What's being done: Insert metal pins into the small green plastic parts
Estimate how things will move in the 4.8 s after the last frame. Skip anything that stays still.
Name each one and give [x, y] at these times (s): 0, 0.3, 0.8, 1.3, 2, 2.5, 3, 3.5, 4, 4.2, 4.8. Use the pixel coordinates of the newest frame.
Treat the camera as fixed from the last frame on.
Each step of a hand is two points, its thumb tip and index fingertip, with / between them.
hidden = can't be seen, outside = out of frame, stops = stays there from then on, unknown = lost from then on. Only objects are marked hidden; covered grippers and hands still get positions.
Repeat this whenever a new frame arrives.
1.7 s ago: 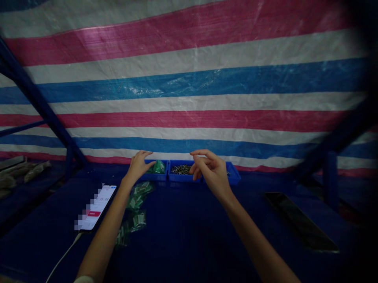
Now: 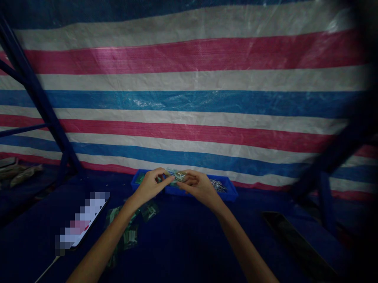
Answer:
small clear bag of green parts: [177, 176] [177, 182] [180, 182] [178, 179] [142, 173] [144, 177] hidden hidden hidden hidden hidden
small clear bag of green parts: [149, 211] [149, 211] [149, 211] [149, 211] [149, 211] [149, 213] [158, 195] [178, 174] [175, 171] [160, 168] [151, 178]
left hand: [174, 177]/[171, 180] [175, 182]/[173, 182] [178, 182]/[177, 179] [172, 178]/[174, 176] [143, 169]/[142, 166] [146, 166]/[146, 165] [157, 164]/[157, 161] [173, 175]/[171, 172] [170, 173]/[169, 169] [159, 169]/[158, 165] [160, 177]/[160, 175]
right hand: [177, 184]/[176, 176] [179, 187]/[178, 179] [184, 186]/[185, 183] [184, 181]/[183, 182] [169, 199]/[164, 193] [157, 223]/[153, 214] [167, 191]/[161, 189] [179, 180]/[180, 166] [182, 174]/[184, 164] [180, 174]/[189, 156] [177, 179]/[183, 158]

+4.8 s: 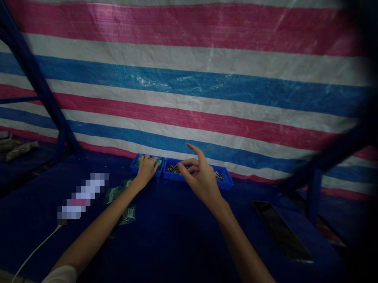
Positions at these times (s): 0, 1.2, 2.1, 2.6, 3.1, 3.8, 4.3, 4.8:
small clear bag of green parts: hidden hidden [177, 189] [173, 176] [167, 181] [143, 159] [143, 158] hidden
small clear bag of green parts: [128, 214] [130, 217] [170, 221] stops
left hand: [160, 162]/[159, 161] [138, 202]/[133, 185] [177, 189]/[178, 182] [171, 178]/[168, 171] [166, 183]/[166, 184] [142, 158]/[139, 155] [145, 157]/[142, 153] [143, 144]/[143, 140]
right hand: [179, 165]/[187, 144] [189, 167]/[186, 154] [184, 195]/[178, 181] [178, 176]/[175, 171] [178, 183]/[176, 188] [182, 209]/[179, 193] [183, 212]/[181, 197] unknown

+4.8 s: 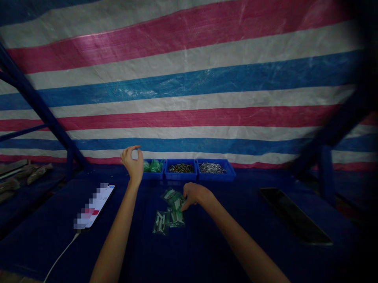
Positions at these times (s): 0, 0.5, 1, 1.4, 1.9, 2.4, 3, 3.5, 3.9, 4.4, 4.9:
small clear bag of green parts: [177, 201] [176, 201] [177, 160] [170, 160] [167, 160] [157, 155] [156, 165] [155, 165] hidden hidden hidden
small clear bag of green parts: hidden hidden [176, 199] [176, 199] [176, 199] [176, 199] [176, 199] [175, 203] [167, 171] [170, 155] [169, 159]
left hand: [139, 151]/[139, 147] [149, 148]/[152, 146] [172, 155]/[172, 154] [172, 160]/[172, 155] [167, 160]/[170, 158] [156, 156]/[155, 156] [156, 164]/[156, 167] [159, 165]/[158, 165] [173, 160]/[174, 162] [173, 158]/[174, 155] [171, 158]/[172, 161]

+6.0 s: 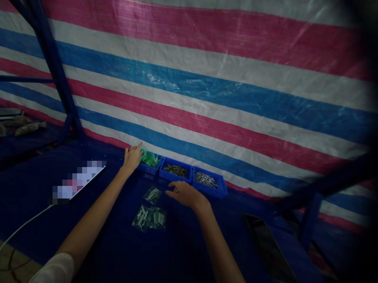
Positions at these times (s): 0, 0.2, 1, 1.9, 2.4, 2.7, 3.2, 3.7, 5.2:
small clear bag of green parts: [157, 219] [157, 219] [161, 195] [177, 165] [174, 174] [174, 173] [173, 175] [171, 180] hidden
left hand: [142, 151]/[142, 143] [142, 152]/[143, 147] [162, 147]/[164, 150] [176, 165]/[174, 168] [171, 179]/[171, 180] [172, 174]/[173, 175] [172, 175]/[171, 175] [168, 180]/[170, 178] [138, 161]/[141, 159]
right hand: [168, 193]/[168, 187] [164, 210]/[165, 197] [165, 194]/[164, 189] [182, 164]/[183, 155] [176, 180]/[177, 174] [176, 176]/[177, 170] [173, 180]/[175, 171] [173, 184]/[176, 179] [156, 203]/[152, 192]

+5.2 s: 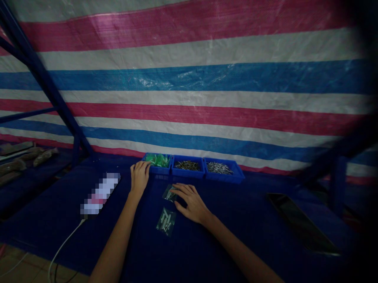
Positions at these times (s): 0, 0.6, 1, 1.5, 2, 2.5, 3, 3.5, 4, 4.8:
small clear bag of green parts: [170, 193] [170, 193] [185, 189] [193, 183] [193, 184] [194, 184] [194, 184] [194, 185] [194, 185] [188, 188]
left hand: [149, 166]/[152, 163] [146, 166]/[150, 159] [148, 166]/[152, 162] [147, 166]/[151, 162] [146, 165]/[145, 158] [151, 165]/[151, 160] [151, 160]/[152, 161] [153, 163]/[154, 163] [151, 162]/[154, 160] [182, 179]/[181, 178]
right hand: [177, 202]/[170, 192] [175, 205]/[169, 194] [188, 187]/[184, 185] [202, 180]/[196, 177] [201, 179]/[195, 178] [201, 179]/[195, 178] [202, 179]/[195, 178] [201, 180]/[195, 178] [202, 180]/[196, 178] [193, 182]/[191, 177]

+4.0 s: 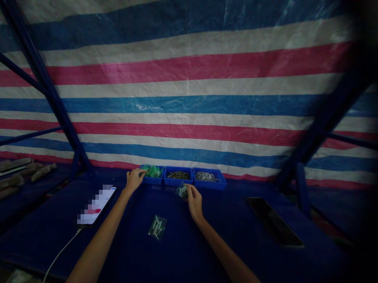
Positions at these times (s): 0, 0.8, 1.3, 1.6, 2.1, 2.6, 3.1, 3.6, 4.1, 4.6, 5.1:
small clear bag of green parts: [182, 192] [177, 194] [176, 191] [176, 190] [178, 190] [176, 189] [176, 190] [176, 189] [176, 190] [174, 189] [146, 170]
left hand: [145, 173]/[148, 171] [172, 186]/[171, 186] [173, 189]/[171, 188] [175, 192]/[173, 190] [175, 190]/[174, 187] [172, 189]/[171, 186] [173, 189]/[173, 187] [173, 189]/[172, 187] [173, 190]/[172, 187] [171, 189]/[172, 187] [147, 171]/[148, 170]
right hand: [188, 186]/[184, 185] [181, 189]/[180, 185] [179, 191]/[180, 186] [179, 191]/[179, 187] [178, 191]/[180, 188] [179, 191]/[180, 186] [181, 189]/[184, 181] [180, 190]/[182, 184] [181, 191]/[181, 190] [180, 191]/[181, 186] [182, 188]/[183, 185]

